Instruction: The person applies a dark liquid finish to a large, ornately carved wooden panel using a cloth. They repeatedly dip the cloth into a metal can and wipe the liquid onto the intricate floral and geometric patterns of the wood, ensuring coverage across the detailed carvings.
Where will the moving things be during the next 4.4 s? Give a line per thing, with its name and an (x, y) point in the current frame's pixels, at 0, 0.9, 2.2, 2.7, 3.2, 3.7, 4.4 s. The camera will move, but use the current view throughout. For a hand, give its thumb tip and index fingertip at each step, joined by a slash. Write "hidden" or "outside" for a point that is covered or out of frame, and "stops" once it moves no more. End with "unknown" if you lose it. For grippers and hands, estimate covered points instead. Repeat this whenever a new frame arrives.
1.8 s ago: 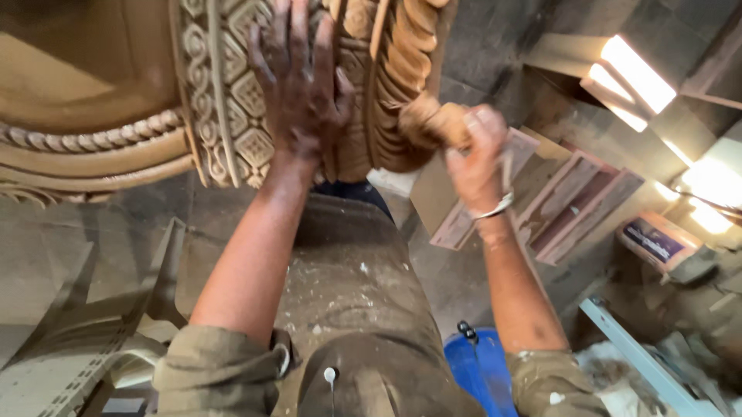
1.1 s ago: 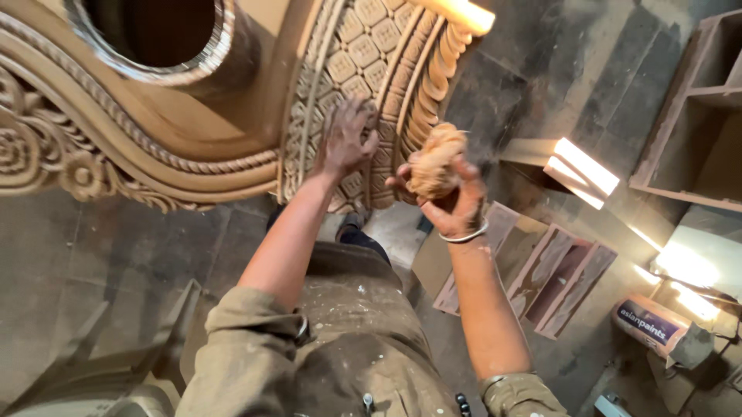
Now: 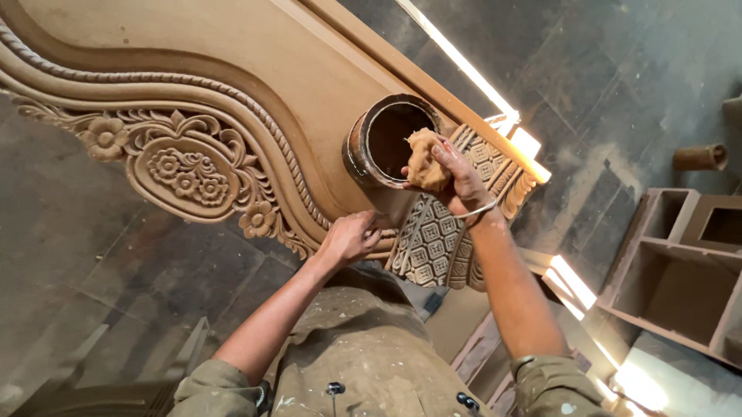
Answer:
crumpled orange-tan cloth: (425, 160) hidden hidden (420, 129) (420, 121) (441, 198) (437, 182)
left hand: (378, 233)/(376, 220) (370, 220)/(367, 209) (362, 231)/(356, 219) (370, 232)/(366, 220) (368, 235)/(365, 225) (376, 228)/(380, 213) (389, 185)/(395, 172)
right hand: (436, 151)/(417, 143) (416, 130)/(415, 127) (412, 121)/(409, 117) (421, 115)/(412, 116) (425, 117)/(415, 102) (448, 195)/(436, 180) (439, 185)/(438, 180)

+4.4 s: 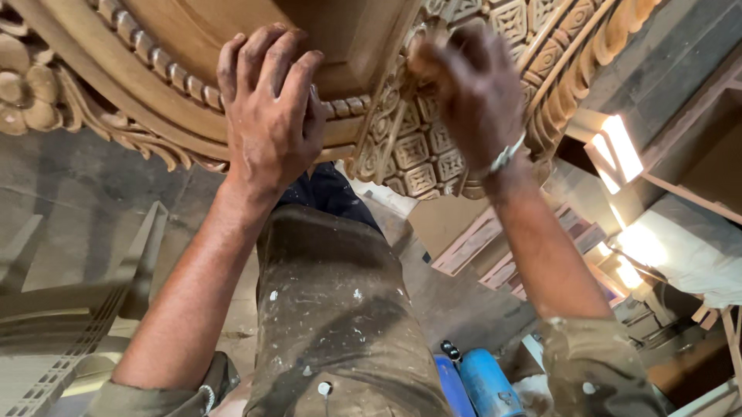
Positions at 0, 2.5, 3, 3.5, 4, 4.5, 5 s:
crumpled orange-tan cloth: (427, 58) hidden outside hidden hidden hidden hidden
left hand: (300, 93)/(308, 58) (337, 111)/(356, 85) (329, 120)/(349, 93) (335, 124)/(354, 96) (245, 112)/(241, 90) (234, 81)/(224, 70) (241, 98)/(232, 54)
right hand: (431, 64)/(428, 54) outside outside outside unknown

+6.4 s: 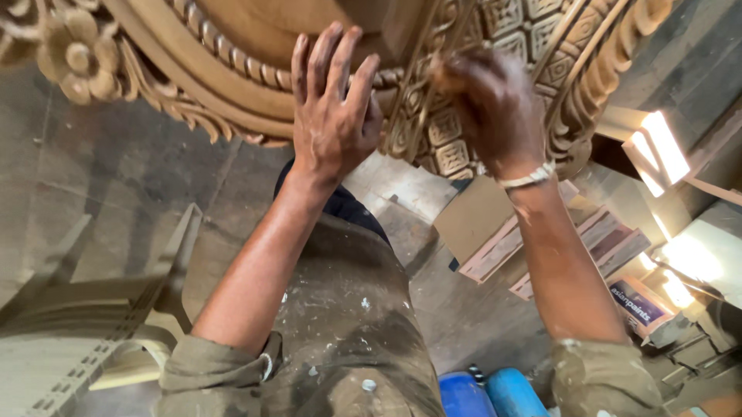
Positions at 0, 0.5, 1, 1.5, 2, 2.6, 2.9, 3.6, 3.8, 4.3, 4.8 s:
crumpled orange-tan cloth: (446, 76) (438, 50) (416, 72) (414, 126) (408, 81) (402, 146) (401, 143) (420, 122) (415, 94) (417, 102) (421, 94)
left hand: (361, 95)/(368, 56) (351, 84)/(361, 43) (349, 82)/(359, 42) (345, 84)/(356, 42) (343, 84)/(355, 36) (341, 79)/(354, 35) (344, 81)/(352, 37) (343, 78)/(354, 49) (343, 78)/(352, 50) (339, 80)/(354, 31) (342, 77)/(352, 34)
right hand: (455, 86)/(452, 62) (442, 55)/(440, 56) (419, 101)/(408, 92) (404, 131)/(396, 131) (425, 83)/(413, 79) (405, 167)/(402, 147) (404, 155)/(401, 140) (419, 129)/(409, 126) (421, 112)/(415, 101) (425, 125)/(416, 108) (430, 100)/(442, 73)

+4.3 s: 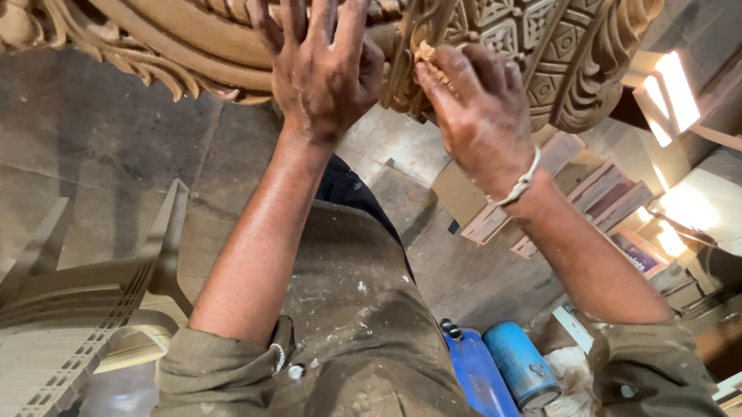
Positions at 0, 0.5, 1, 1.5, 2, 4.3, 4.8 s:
crumpled orange-tan cloth: (431, 65) (437, 54) (417, 80) (471, 72) (395, 97) hidden hidden
left hand: (341, 44)/outside (344, 39)/outside (348, 47)/outside (356, 59)/(377, 3) (352, 32)/outside (352, 42)/outside (348, 41)/outside
right hand: (441, 91)/(430, 72) (446, 61)/(462, 26) (423, 102)/(434, 69) (454, 87)/(485, 58) (406, 109)/(408, 74) unknown

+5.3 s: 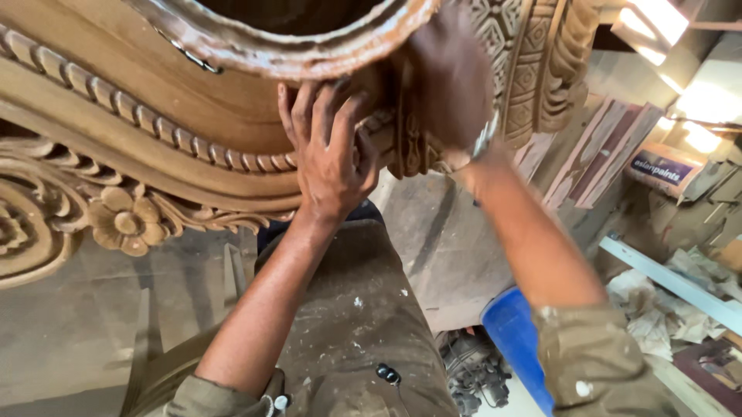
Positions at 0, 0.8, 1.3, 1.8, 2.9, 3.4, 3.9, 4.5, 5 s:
crumpled orange-tan cloth: hidden hidden hidden hidden (641, 96) (526, 73) outside outside (486, 64)
left hand: (362, 136)/(359, 95) (376, 135)/(358, 74) (384, 123)/(367, 65) (386, 115)/(375, 61) (383, 129)/(361, 81) (379, 148)/(372, 110) (342, 123)/(325, 81) (351, 141)/(330, 96) (365, 146)/(347, 104)
right hand: (409, 45)/(400, 31) (411, 68)/(387, 48) outside unknown

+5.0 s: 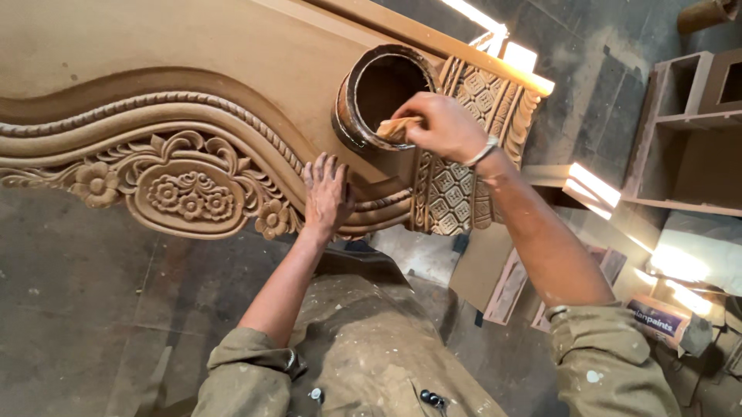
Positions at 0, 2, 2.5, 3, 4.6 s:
crumpled orange-tan cloth: (397, 129) (386, 183) (407, 195) (416, 206) (428, 181)
right hand: (411, 127)/(399, 119) (390, 191)/(381, 179) (409, 210)/(403, 192) (421, 215)/(421, 199) (429, 188)/(433, 176)

